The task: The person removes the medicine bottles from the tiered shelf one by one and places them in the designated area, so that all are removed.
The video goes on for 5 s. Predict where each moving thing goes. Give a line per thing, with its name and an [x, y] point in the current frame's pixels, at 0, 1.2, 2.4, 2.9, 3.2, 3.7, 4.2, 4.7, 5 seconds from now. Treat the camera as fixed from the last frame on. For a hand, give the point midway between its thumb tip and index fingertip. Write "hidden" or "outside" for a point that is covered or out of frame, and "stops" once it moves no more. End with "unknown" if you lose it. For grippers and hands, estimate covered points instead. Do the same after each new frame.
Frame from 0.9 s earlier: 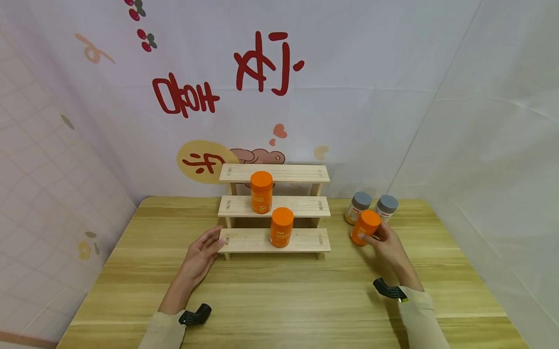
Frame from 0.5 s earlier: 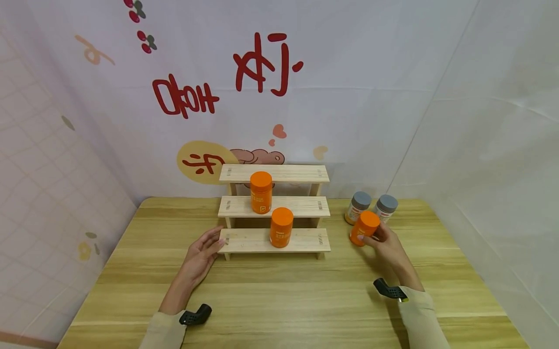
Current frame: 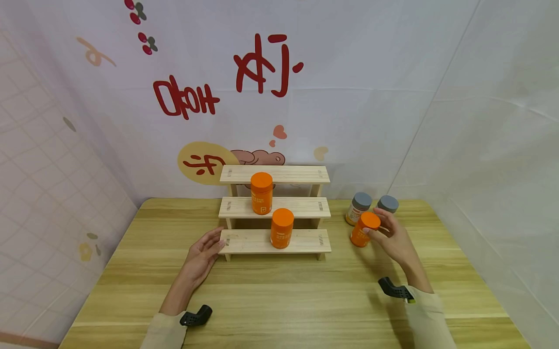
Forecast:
right hand: [371, 220] [353, 203] [306, 197] [289, 194] [279, 194] [266, 190] [258, 190] [258, 189] [261, 186]

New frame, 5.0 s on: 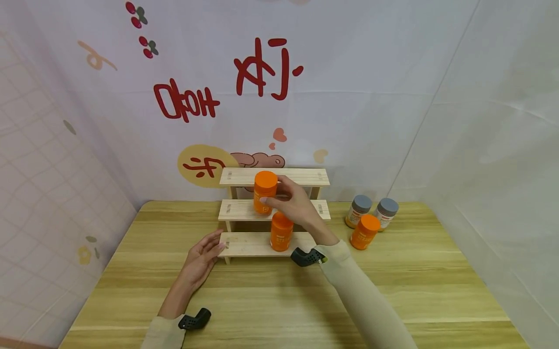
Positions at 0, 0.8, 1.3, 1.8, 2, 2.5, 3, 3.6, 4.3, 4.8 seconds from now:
orange medicine bottle: [265, 192] [284, 190] [299, 191] [311, 193] [316, 195] [332, 196] [353, 196] [375, 200] [396, 206] [404, 217]
right hand: [261, 189] [282, 187] [298, 188] [311, 189] [317, 190] [334, 191] [355, 194] [380, 195] [402, 203] [410, 214]

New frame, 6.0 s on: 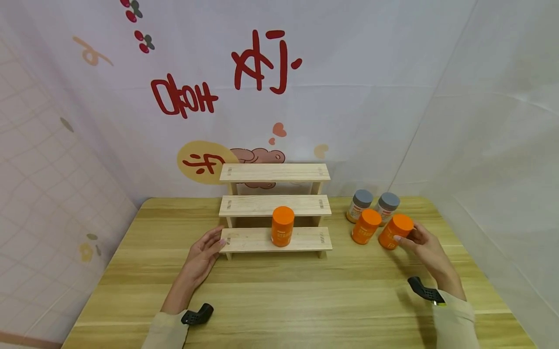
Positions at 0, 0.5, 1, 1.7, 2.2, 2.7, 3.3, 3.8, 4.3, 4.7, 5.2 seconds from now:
orange medicine bottle: [282, 227] [282, 227] [282, 227] [282, 227] [282, 227] [282, 227] [280, 227] [280, 228] [290, 224] [307, 220] [330, 217]
right hand: [401, 229] [406, 214] [394, 209] [348, 217] [319, 216] [294, 220] [277, 224] [276, 225] [287, 221] [306, 217] [332, 216]

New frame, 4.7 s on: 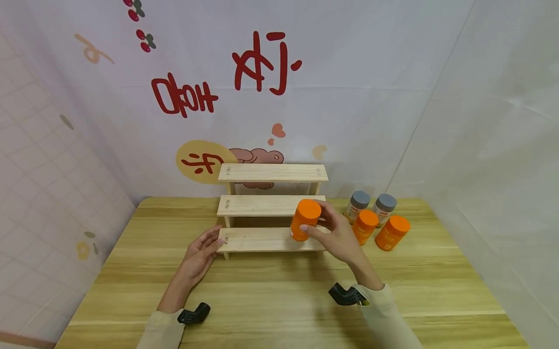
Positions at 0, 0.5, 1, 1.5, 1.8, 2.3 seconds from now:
orange medicine bottle: [305, 220] [328, 218] [351, 221] [366, 232] [368, 244] [370, 253]
right hand: [304, 217] [330, 216] [354, 218] [370, 232] [371, 241] [372, 250]

